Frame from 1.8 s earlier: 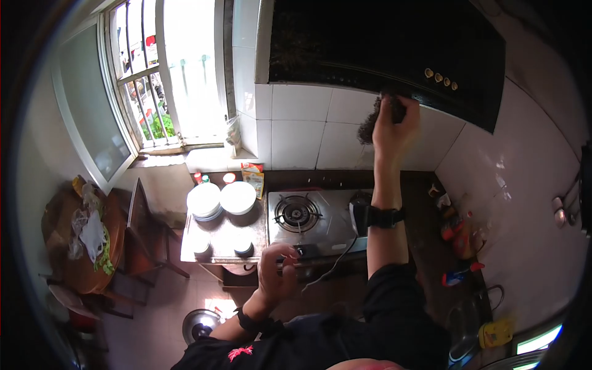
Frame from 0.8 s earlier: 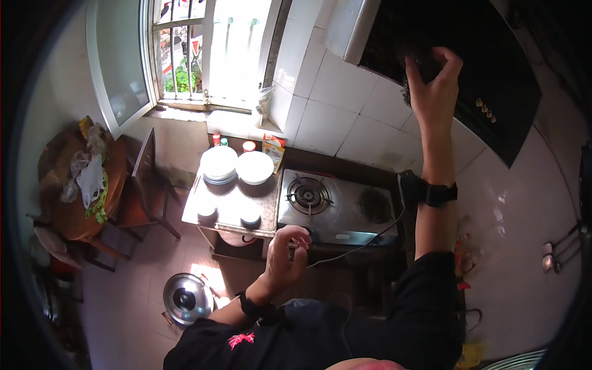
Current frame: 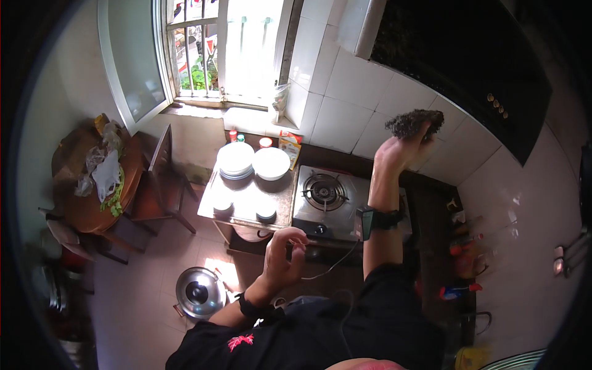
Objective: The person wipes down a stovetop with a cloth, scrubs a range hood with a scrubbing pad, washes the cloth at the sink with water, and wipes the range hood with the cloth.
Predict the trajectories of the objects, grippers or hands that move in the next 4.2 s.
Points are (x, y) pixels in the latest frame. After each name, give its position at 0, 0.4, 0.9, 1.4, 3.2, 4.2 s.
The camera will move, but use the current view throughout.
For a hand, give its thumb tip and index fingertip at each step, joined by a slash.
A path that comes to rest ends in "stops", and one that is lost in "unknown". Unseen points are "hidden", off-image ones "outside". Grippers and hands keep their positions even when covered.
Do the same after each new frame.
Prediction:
steel wool scrubbing pad: (413, 123) (359, 77) (384, 112) (481, 125) hidden (443, 38)
left hand: (298, 245)/(300, 235) (267, 261)/(265, 248) (248, 264)/(245, 252) (263, 240)/(262, 237) (220, 285)/(224, 285) (231, 241)/(233, 241)
right hand: (429, 120)/(428, 121) (378, 76)/(383, 75) (398, 111)/(404, 105) (494, 106)/(502, 108) (472, 104)/(477, 101) (445, 26)/(449, 17)

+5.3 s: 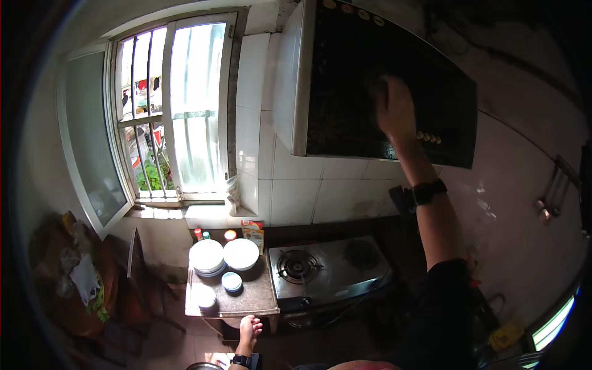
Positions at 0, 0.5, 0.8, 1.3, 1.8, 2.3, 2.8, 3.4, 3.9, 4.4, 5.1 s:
steel wool scrubbing pad: (377, 92) (357, 41) (343, 43) (406, 80) (430, 86) (448, 109) (456, 142) (415, 160) (338, 165) (432, 302) (486, 336)
left hand: (251, 318)/(252, 316) (245, 327)/(246, 325) (244, 329)/(245, 327) (291, 318)/(292, 319) (331, 312)/(331, 312) (325, 306)/(326, 307) (328, 312)/(327, 312) (294, 318)/(295, 319) (264, 331)/(265, 330) (317, 327)/(318, 329) (432, 331)/(432, 332)
right hand: (377, 87)/(379, 73) (360, 38)/(362, 25) (358, 42)/(362, 29) (425, 80)/(427, 69) (441, 90)/(443, 83) (459, 112)/(461, 105) (461, 138)/(464, 132) (421, 161)/(428, 151) (347, 169)/(352, 156) (437, 299)/(439, 297) (479, 349)/(475, 351)

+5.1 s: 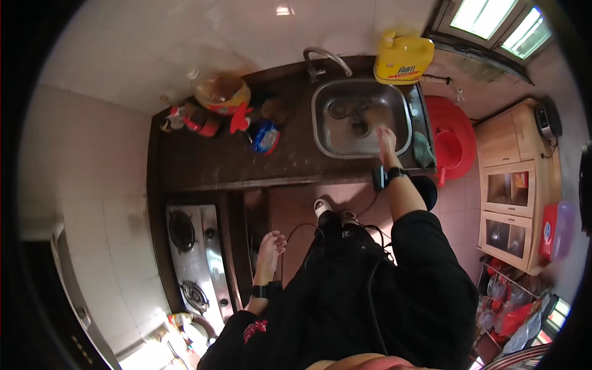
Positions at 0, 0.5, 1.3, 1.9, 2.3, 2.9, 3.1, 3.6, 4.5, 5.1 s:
steel wool scrubbing pad: (361, 109) (361, 109) (361, 109) (361, 109) (361, 109) (361, 109) (361, 109) (374, 115) (327, 134) (337, 151)
left hand: (275, 238)/(278, 232) (297, 186)/(300, 183) (331, 207)/(333, 205) (320, 200)/(323, 198) (317, 203)/(320, 201) (317, 200)/(319, 199) (319, 201)/(322, 200) (323, 198)/(325, 197) (313, 205)/(316, 203) (311, 205)/(315, 204)
right hand: (380, 126)/(379, 126) (370, 98)/(366, 100) (330, 75)/(327, 73) (347, 98)/(345, 101) (351, 103)/(349, 103) (345, 118)/(339, 124) (356, 101)/(348, 105) (379, 130)/(378, 133) (332, 134)/(330, 129) (337, 151)/(335, 149)

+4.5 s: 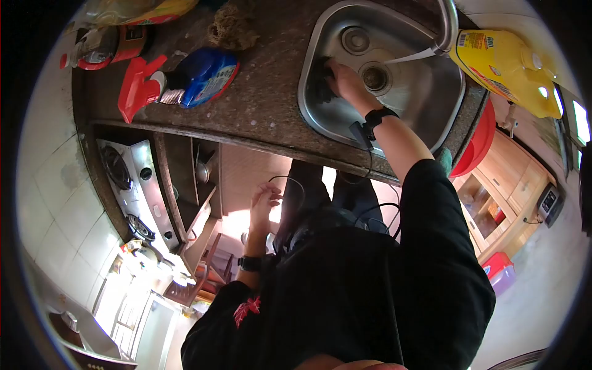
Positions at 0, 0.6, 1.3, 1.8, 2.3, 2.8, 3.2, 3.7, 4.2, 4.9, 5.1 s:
steel wool scrubbing pad: (323, 80) (327, 104) (375, 110) (390, 75) (329, 73) stops
green cloth: (445, 161) (445, 161) (445, 161) (445, 161) (445, 161) (437, 164) (392, 56) (395, 72) (398, 73) (405, 62) (400, 62)
left hand: (270, 191)/(274, 186) (267, 191)/(272, 186) (269, 187)/(274, 183) (274, 185)/(277, 181) (273, 187)/(277, 183) (272, 178)/(277, 174) (266, 186)/(271, 181) (279, 184)/(282, 179) (286, 185)/(290, 179) (297, 180)/(300, 175) (299, 175)/(302, 171)
right hand: (331, 78)/(331, 67) (328, 103)/(326, 96) (370, 107)/(362, 101) (402, 66)/(392, 61) (378, 101)/(376, 92) (424, 164)/(433, 149) (405, 45)/(391, 36) (399, 54)/(390, 50) (398, 52)/(390, 53) (401, 50)/(395, 45) (397, 53)/(392, 49)

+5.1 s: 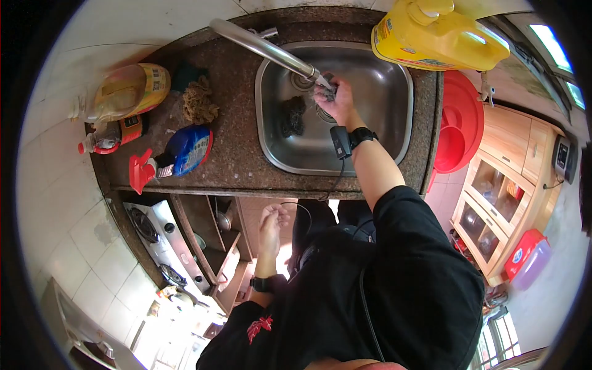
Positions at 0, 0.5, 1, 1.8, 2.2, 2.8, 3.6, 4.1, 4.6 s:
green cloth: (327, 88) (353, 84) (354, 84) (328, 95) (319, 100) (305, 112) hidden hidden (334, 163)
left hand: (275, 211)/(278, 207) (306, 118)/(314, 114) (326, 75)/(336, 75) (320, 85)/(332, 83) (317, 86)/(326, 88) (301, 100)/(307, 102) (318, 102)/(336, 103) (318, 106)/(333, 110) (282, 153)/(284, 142)
right hand: (334, 77)/(328, 76) (378, 71)/(353, 65) (378, 71)/(353, 62) (321, 86)/(321, 79) (324, 61)/(321, 55) (281, 27)/(284, 44) (322, 102)/(324, 109) (322, 108)/(323, 116) (327, 146)/(321, 134)

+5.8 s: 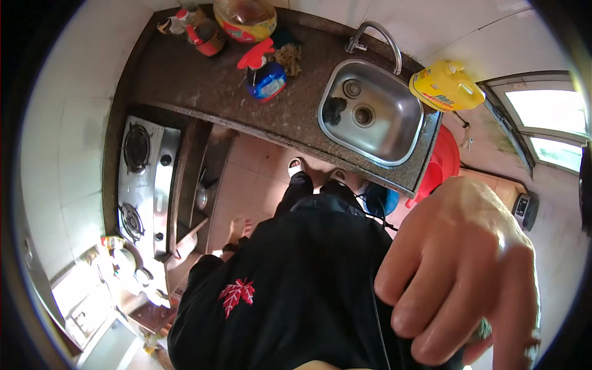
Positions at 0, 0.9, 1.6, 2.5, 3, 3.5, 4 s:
green cloth: (481, 331) hidden hidden (118, 359) (116, 325) (109, 321) (116, 331)
left hand: (244, 216)/(248, 215) (263, 364)/(257, 356) outside outside (117, 333)/(115, 328) (113, 330)/(112, 326) (108, 334)/(104, 328)
right hand: (464, 343)/outside (272, 308)/(260, 296) outside (120, 360)/(108, 356) (117, 319)/(113, 315) (111, 316)/(102, 310) (110, 326)/(101, 317)

